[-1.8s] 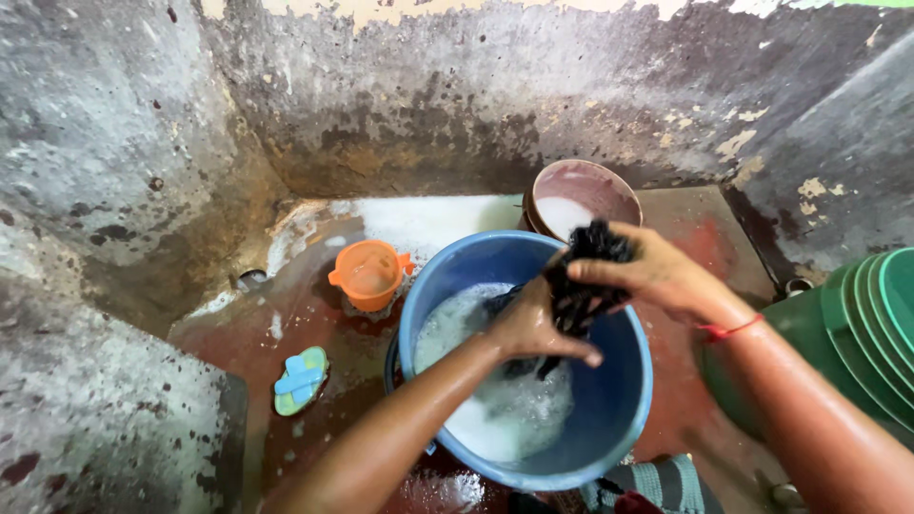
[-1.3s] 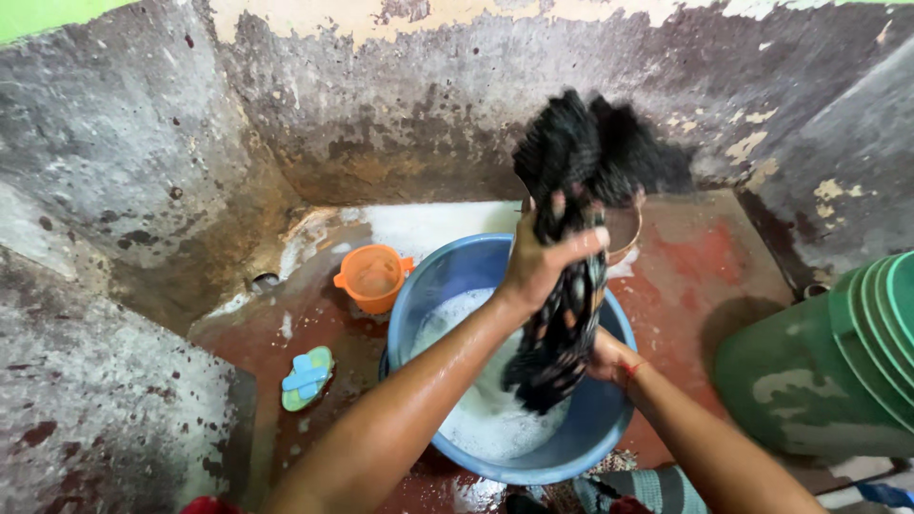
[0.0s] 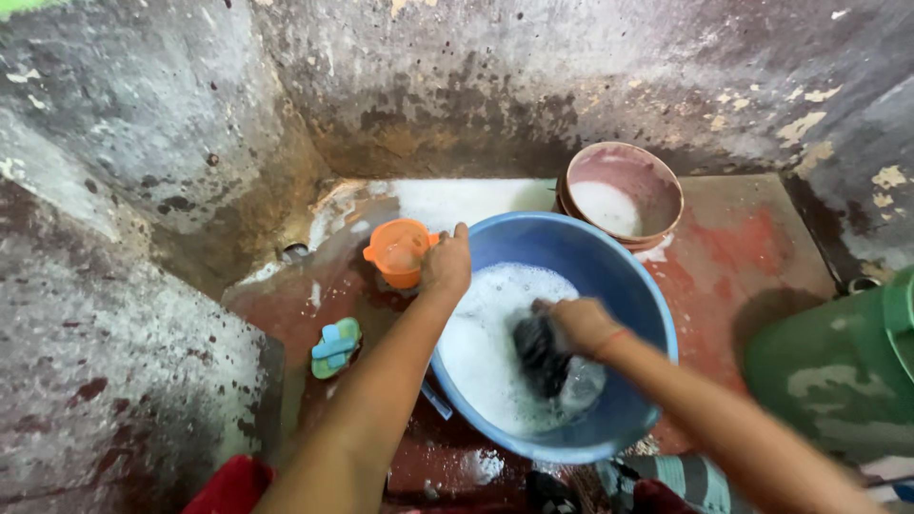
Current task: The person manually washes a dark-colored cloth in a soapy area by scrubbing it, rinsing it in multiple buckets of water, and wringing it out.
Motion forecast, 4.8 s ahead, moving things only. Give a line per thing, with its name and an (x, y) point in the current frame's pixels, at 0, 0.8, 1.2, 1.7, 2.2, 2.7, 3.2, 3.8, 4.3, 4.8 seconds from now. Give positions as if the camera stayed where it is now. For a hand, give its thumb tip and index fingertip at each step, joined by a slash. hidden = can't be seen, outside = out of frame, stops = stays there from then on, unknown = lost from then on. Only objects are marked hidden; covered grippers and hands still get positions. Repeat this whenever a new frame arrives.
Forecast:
dark patterned cloth: (543, 351) (573, 297) (596, 254) (572, 263) (553, 271) (561, 267) (570, 262) (558, 271) (549, 278) (519, 310)
right hand: (565, 341)/(543, 310) (520, 341)/(509, 325) (661, 254)/(621, 204) (515, 340)/(517, 330) (613, 270)/(580, 247) (509, 359)/(506, 354) (635, 267)/(592, 252) (497, 354)/(500, 337) (620, 268)/(593, 264) (530, 334)/(526, 332)

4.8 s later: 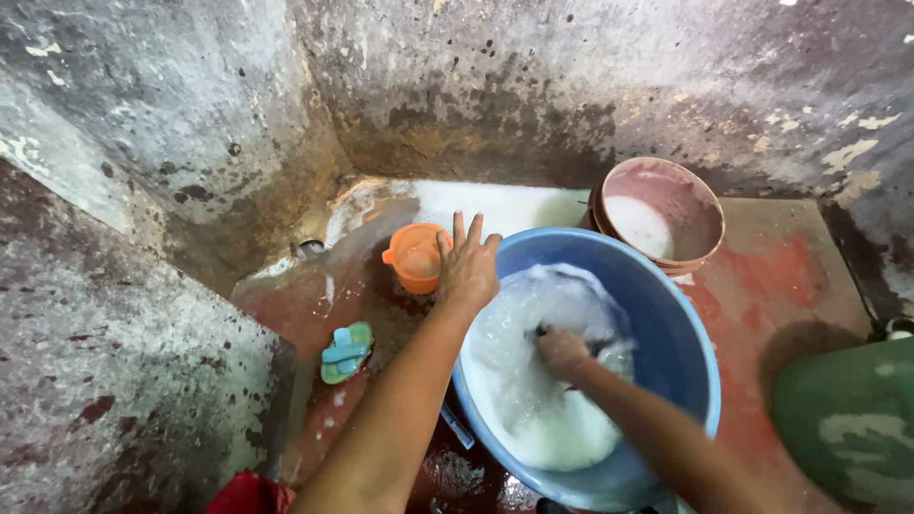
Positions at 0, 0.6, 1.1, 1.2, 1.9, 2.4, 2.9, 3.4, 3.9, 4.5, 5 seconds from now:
dark patterned cloth: (546, 334) (578, 389) (600, 301) (604, 306) (640, 318) (601, 361) (648, 373) (658, 359) (627, 306) (680, 309) (647, 269)
left hand: (479, 275)/(494, 241) (611, 378)/(618, 275) (625, 251)/(599, 218) (640, 258)/(600, 204) (693, 222)/(712, 179) (655, 234)/(648, 213) (688, 219)/(729, 205) (706, 241)/(726, 222) (657, 187)/(664, 174) (713, 212)/(754, 195) (719, 186)/(668, 177)
right hand: (556, 362)/(551, 358) (663, 347)/(616, 313) (645, 297)/(598, 264) (629, 308)/(595, 269) (644, 318)/(609, 314) (584, 296)/(611, 282) (662, 338)/(618, 305) (632, 321)/(635, 299) (619, 301)/(669, 270) (733, 271)/(665, 275) (662, 282)/(641, 264)

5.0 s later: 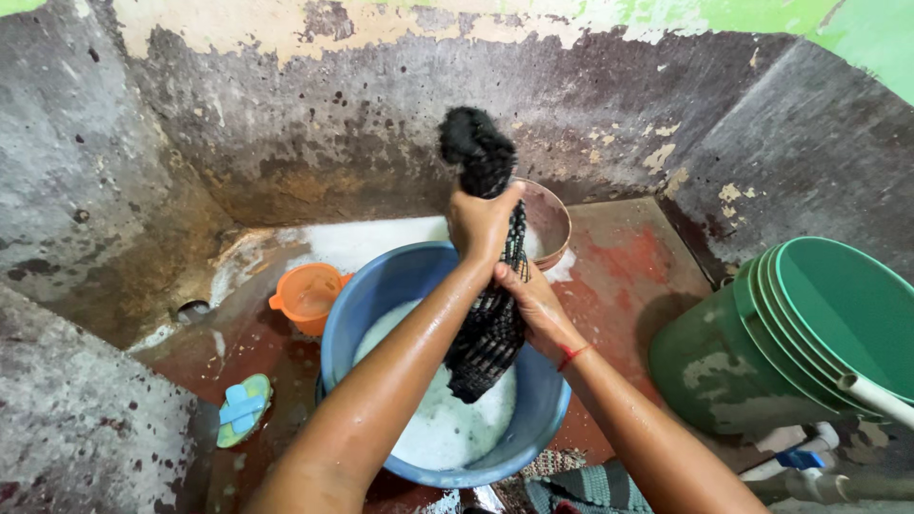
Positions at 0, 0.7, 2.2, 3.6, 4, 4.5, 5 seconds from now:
dark patterned cloth: (494, 264) (508, 256) (538, 273) (542, 280) (542, 271) (495, 259) (507, 242)
left hand: (527, 187)/(495, 187) (532, 231)/(531, 232) (559, 239)/(566, 233) (552, 212)/(578, 199) (571, 255)/(562, 247) (532, 195)/(525, 200) (500, 201)/(558, 206)
right hand: (502, 271)/(492, 261) (485, 286)/(485, 275) (516, 291)/(517, 286) (546, 279)/(521, 282) (516, 284)/(522, 277) (487, 302)/(508, 286) (559, 264)/(486, 278)

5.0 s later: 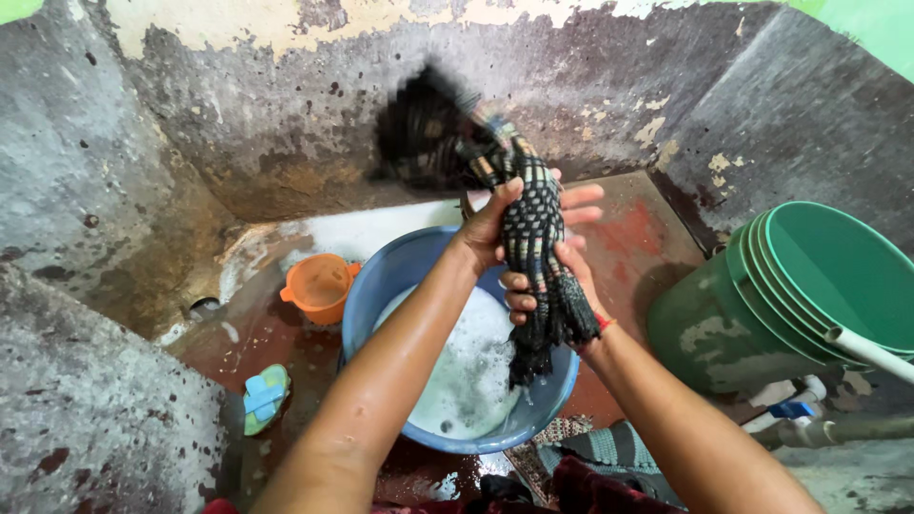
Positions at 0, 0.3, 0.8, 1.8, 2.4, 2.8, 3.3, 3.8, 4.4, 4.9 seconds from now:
dark patterned cloth: (521, 214) (491, 217) (498, 198) (474, 180) (497, 189) (698, 271) (644, 437) stops
blue plastic bucket: (460, 340) (460, 340) (460, 340) (460, 340) (460, 340) (460, 340) (460, 340) (470, 339) (511, 367) (468, 358)
left hand: (511, 177)/(564, 180) (524, 204)/(528, 208) (545, 222)/(533, 213) (534, 199)/(521, 201) (545, 181)/(534, 206) (557, 264)/(543, 231) (437, 259)/(406, 227) (392, 256)/(381, 253) (422, 283)/(415, 278) (379, 261)/(377, 263)
right hand: (568, 234)/(500, 250) (509, 269)/(498, 276) (494, 271)/(501, 260) (534, 237)/(521, 245) (624, 202)/(607, 206) (846, 232)/(835, 247) (677, 365)/(703, 374) (534, 434)/(510, 437) (596, 364)/(577, 365) (486, 280)/(477, 278)

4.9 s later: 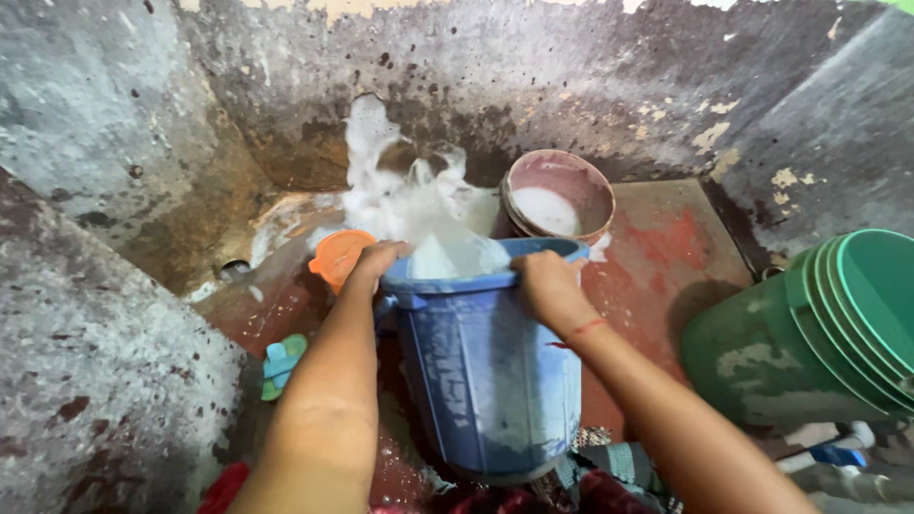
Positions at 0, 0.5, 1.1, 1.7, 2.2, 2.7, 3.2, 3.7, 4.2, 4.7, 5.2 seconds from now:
blue plastic bucket: (493, 357) (470, 345) (487, 324) (493, 298) (517, 291) (477, 274) (501, 275) (477, 257) stops
orange plastic mug: (340, 258) (340, 258) (340, 258) (340, 258) (340, 258) (340, 258) (299, 242) (316, 239) (328, 224) (536, 123) (705, 249)
left hand: (411, 245)/(408, 248) (465, 251)/(440, 260) (477, 220)/(443, 234) (424, 204)/(402, 228) (445, 202)/(434, 212) (533, 291)/(527, 280) (358, 235)/(343, 231) (339, 287)/(337, 280) (313, 220)/(320, 220) (472, 198)/(489, 187) (596, 301)/(609, 258)
right hand: (524, 280)/(514, 276) (475, 241)/(471, 227) (586, 327)/(556, 338) (629, 257)/(627, 260) (647, 220)/(663, 220) (565, 244)/(584, 251) (599, 270)/(602, 276) (650, 255)/(680, 240) (806, 306)/(853, 311) (683, 240)/(724, 202) (683, 286)/(685, 270)

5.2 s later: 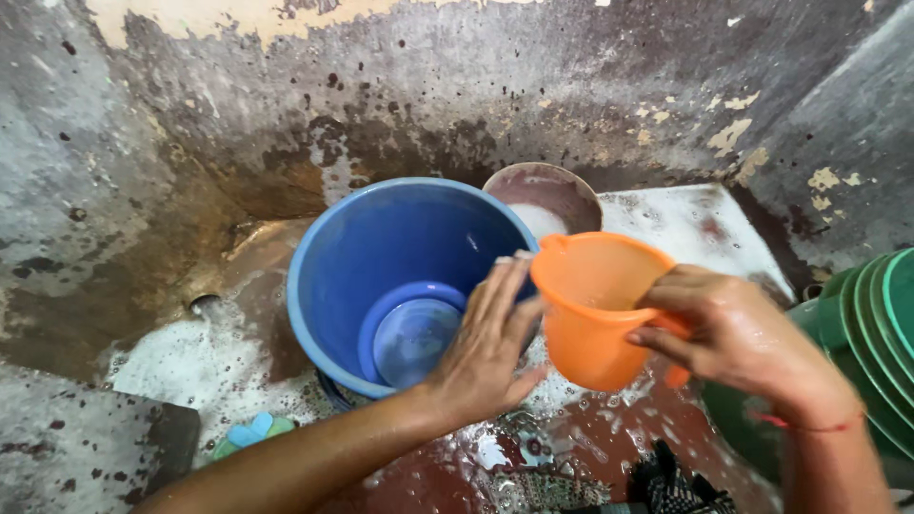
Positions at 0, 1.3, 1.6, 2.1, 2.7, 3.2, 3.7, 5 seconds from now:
blue plastic bucket: (414, 293) (683, 344) (708, 338) (717, 336) stops
orange plastic mug: (603, 308) outside outside outside outside (728, 282) outside hidden
left hand: (528, 356)/(536, 303) (587, 433)/(624, 417) (625, 459)/(639, 387) (628, 453)/(631, 382) (634, 453)/(636, 380) (627, 446)/(637, 378) (630, 447)/(636, 381) (637, 446)/(643, 382)
right hand: (630, 338)/(637, 315) outside outside outside (904, 251)/outside (757, 275)/(723, 273) outside unknown

